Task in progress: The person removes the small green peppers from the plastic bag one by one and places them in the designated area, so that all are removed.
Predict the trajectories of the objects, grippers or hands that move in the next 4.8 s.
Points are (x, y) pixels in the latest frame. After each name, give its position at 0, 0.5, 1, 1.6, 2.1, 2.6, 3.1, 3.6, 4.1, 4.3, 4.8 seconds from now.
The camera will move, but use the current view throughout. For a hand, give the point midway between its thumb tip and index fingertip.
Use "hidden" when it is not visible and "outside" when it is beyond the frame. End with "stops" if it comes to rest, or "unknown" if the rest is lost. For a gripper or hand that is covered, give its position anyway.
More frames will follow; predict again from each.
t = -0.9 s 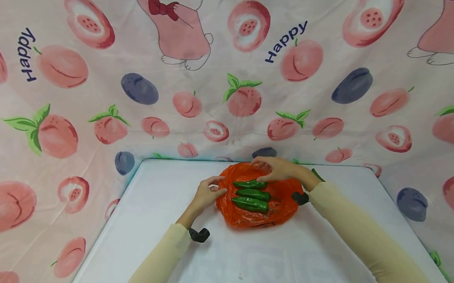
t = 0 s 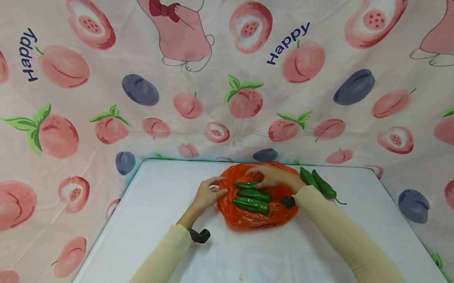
small green pepper: (250, 185) (250, 185) (250, 185) (250, 185) (251, 185) (254, 184) (254, 180) (254, 175) (258, 172) (263, 171) (282, 168)
right hand: (251, 181) (252, 183) (252, 184) (252, 185) (252, 185) (255, 185) (255, 180) (257, 176) (262, 173) (266, 172) (284, 169)

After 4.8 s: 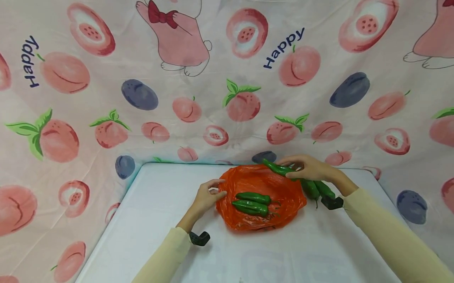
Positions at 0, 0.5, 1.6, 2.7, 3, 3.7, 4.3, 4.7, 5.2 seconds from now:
small green pepper: (280, 170) (299, 169) (333, 176) (334, 186) stops
right hand: (282, 171) (301, 171) (335, 176) (334, 185) stops

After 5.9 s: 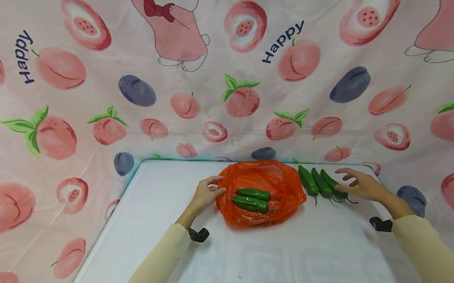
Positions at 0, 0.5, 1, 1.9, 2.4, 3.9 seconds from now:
right hand: (335, 180) (328, 173) (316, 168) (293, 165) (274, 169) (252, 189)

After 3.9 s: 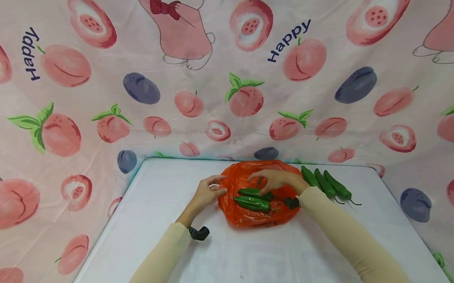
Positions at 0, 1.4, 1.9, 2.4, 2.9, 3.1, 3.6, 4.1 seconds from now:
small green pepper: (255, 193) (255, 192) (255, 190) (256, 184) (257, 174) (257, 172) (259, 169) (270, 168)
right hand: (255, 188) (255, 192) (254, 190) (256, 184) (257, 174) (257, 171) (259, 169) (270, 168)

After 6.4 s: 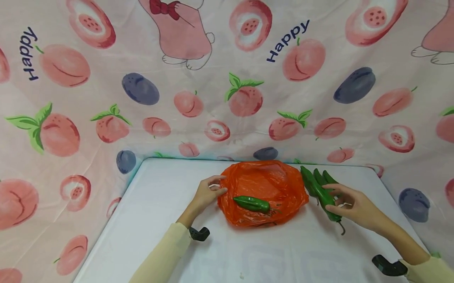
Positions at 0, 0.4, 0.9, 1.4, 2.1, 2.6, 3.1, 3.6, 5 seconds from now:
small green pepper: (326, 199) (325, 204) (327, 209) (324, 215) (323, 218) (323, 217) (323, 218) (322, 220) (320, 221)
right hand: (325, 197) (324, 201) (323, 205) (320, 210) (319, 214) (318, 213) (319, 214) (319, 214) (320, 200)

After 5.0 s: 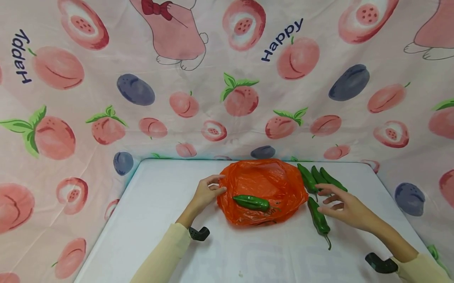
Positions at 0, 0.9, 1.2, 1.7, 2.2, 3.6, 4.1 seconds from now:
right hand: (316, 197) (305, 185) (297, 181) (284, 178) (271, 178) (248, 191) (248, 198)

